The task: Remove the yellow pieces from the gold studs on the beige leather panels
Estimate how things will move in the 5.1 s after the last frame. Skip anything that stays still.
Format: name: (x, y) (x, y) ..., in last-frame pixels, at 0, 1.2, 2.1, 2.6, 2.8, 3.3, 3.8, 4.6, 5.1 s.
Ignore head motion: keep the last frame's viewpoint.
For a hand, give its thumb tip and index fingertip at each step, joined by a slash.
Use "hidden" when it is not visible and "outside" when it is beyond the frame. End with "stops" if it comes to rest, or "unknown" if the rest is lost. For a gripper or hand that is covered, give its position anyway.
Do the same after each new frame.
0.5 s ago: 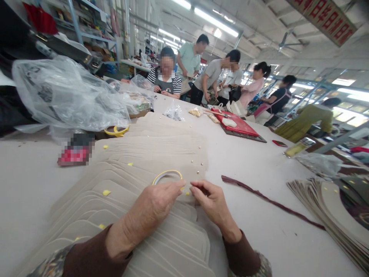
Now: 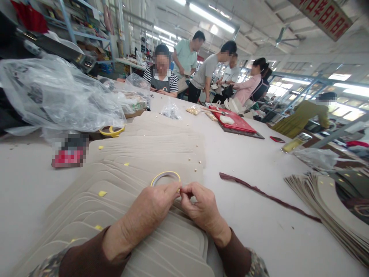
yellow tape roll: (165, 183) (161, 180) (174, 176) (176, 181) (177, 180) (176, 179) (164, 174) (164, 172) (169, 172)
small yellow tape piece: (180, 190) (194, 192) hidden hidden hidden (196, 207) (196, 207) (196, 207) hidden
small yellow tape piece: hidden hidden hidden hidden (191, 192) (198, 180) (196, 185) (194, 184) (195, 194)
left hand: (176, 195)/(180, 192) (172, 193)/(174, 196) (181, 190)/(186, 190) (185, 196)/(192, 188) (185, 195)/(189, 195) (183, 189)/(184, 195) (171, 187)/(175, 192) (173, 183)/(175, 187) (177, 184)/(183, 182)
right hand: (187, 194)/(181, 196) (198, 192)/(196, 190) (199, 199)/(195, 204) (195, 194)/(189, 195) (196, 193)/(191, 198) (198, 182)/(199, 186) (198, 186)/(198, 191) (196, 185)/(194, 188) (197, 185)/(195, 185)

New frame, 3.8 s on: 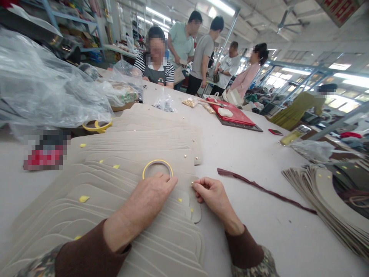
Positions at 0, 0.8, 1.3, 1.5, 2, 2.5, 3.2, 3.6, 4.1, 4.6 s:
yellow tape roll: (157, 172) (157, 170) (162, 171) (163, 176) (166, 176) (167, 181) (159, 170) (159, 170) (161, 170) (164, 174)
small yellow tape piece: (192, 183) (190, 182) (190, 193) hidden hidden hidden hidden hidden hidden hidden
left hand: (165, 187)/(170, 192) (167, 182)/(169, 186) (171, 183)/(177, 181) (175, 191)/(184, 180) (175, 190)/(179, 190) (177, 188)/(178, 194) (167, 183)/(171, 187) (168, 183)/(171, 186) (170, 184)/(175, 184) (173, 189)/(182, 176)
right hand: (194, 184)/(194, 189) (193, 182)/(191, 186) (193, 184)/(191, 184) (187, 189)/(182, 185) (187, 189)/(182, 192) (189, 179)/(190, 183) (189, 180)/(187, 183) (190, 182)/(188, 185) (186, 185)/(190, 197) (184, 186)/(178, 187)

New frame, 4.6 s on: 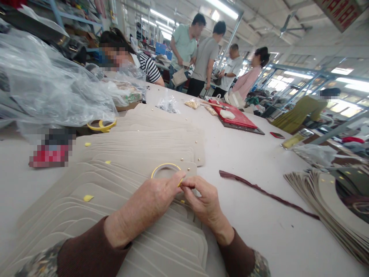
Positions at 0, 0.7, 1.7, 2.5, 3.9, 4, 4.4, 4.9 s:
yellow tape roll: (167, 175) (160, 166) (159, 171) (155, 163) (164, 175) (164, 175) (161, 167) (162, 171)
left hand: (176, 190)/(185, 177) (171, 182)/(173, 186) (168, 186)/(171, 189) (167, 174)/(172, 171) (173, 186)/(176, 190) (175, 185)/(177, 193) (173, 179)/(173, 183) (171, 184)/(174, 189)
right hand: (187, 187)/(181, 188) (193, 176)/(194, 179) (192, 179)/(192, 182) (195, 181)/(193, 184) (186, 189)/(181, 192) (186, 186)/(183, 188) (191, 176)/(188, 179) (188, 187)/(186, 190)

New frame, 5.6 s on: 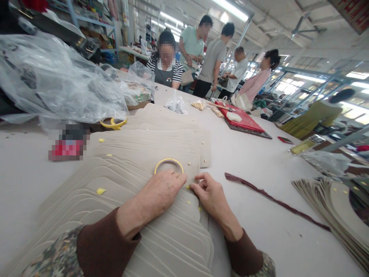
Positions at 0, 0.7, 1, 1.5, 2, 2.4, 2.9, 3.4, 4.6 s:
yellow tape roll: (169, 170) (171, 167) (172, 170) (172, 172) (167, 168) (168, 169) (169, 169) (166, 161) (166, 166)
left hand: (177, 184)/(180, 189) (180, 180)/(188, 174) (182, 184)/(190, 171) (181, 183)/(183, 187) (176, 182)/(179, 185) (176, 184)/(179, 187) (176, 183)/(179, 186) (176, 175)/(178, 176) (176, 178)/(178, 181)
right hand: (193, 186)/(192, 183) (189, 188)/(192, 201) (194, 184)/(189, 179) (192, 185)/(187, 187) (194, 170)/(193, 173) (192, 170)/(190, 169) (192, 170)/(188, 172) (199, 170)/(197, 168) (194, 161)/(193, 160)

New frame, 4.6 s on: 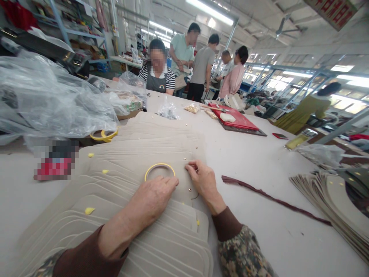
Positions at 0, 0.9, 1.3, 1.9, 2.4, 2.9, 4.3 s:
yellow tape roll: (160, 175) (161, 179) (164, 182) (167, 181) stops
left hand: (171, 187)/(173, 190) (174, 189)/(175, 192) (178, 192)/(179, 197) (179, 195)/(179, 199) (177, 196)/(180, 202) (178, 197)/(180, 202) (179, 192)/(179, 198)
right hand: (189, 167)/(188, 167) (186, 187)/(181, 191) (185, 190)/(186, 195) (195, 191)/(195, 194) (194, 201)/(194, 204) (196, 199)/(195, 199) (192, 192)/(186, 196)

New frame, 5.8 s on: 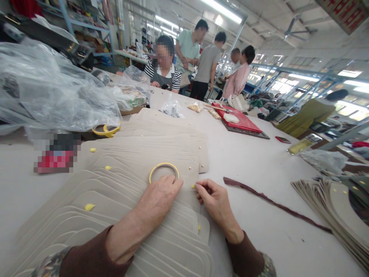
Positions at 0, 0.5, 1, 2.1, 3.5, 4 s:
yellow tape roll: (164, 175) (164, 174) (164, 175) (159, 164) (170, 171) (171, 174)
left hand: (172, 189)/(176, 193) (172, 188)/(176, 192) (173, 188)/(176, 192) (167, 175)/(172, 179) (178, 185)/(186, 172) (178, 189)/(184, 182)
right hand: (197, 185)/(195, 187) (195, 185)/(196, 192) (195, 184)/(196, 185) (194, 203)/(192, 210) (195, 184)/(190, 180) (191, 187)/(186, 190)

